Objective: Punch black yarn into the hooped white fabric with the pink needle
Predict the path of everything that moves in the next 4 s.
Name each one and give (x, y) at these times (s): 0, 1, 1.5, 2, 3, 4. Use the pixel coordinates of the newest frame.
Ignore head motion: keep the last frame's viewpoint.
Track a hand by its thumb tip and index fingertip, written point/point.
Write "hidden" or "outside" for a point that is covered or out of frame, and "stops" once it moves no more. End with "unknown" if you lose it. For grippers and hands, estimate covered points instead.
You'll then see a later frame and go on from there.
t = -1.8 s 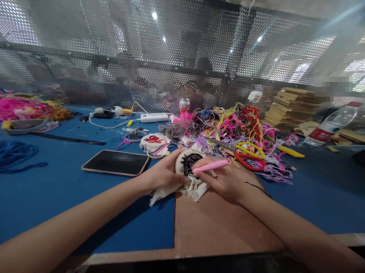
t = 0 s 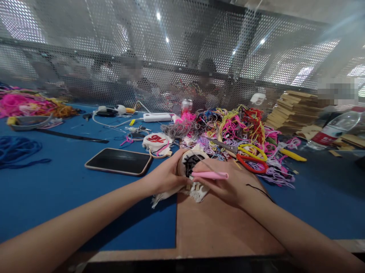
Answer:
pink punch needle: (210, 175) (220, 165) (223, 164) (223, 164) hidden (212, 170)
right hand: (198, 177)/(196, 178) (205, 171)/(201, 174) (206, 169)/(202, 171) (206, 168)/(202, 172) unknown

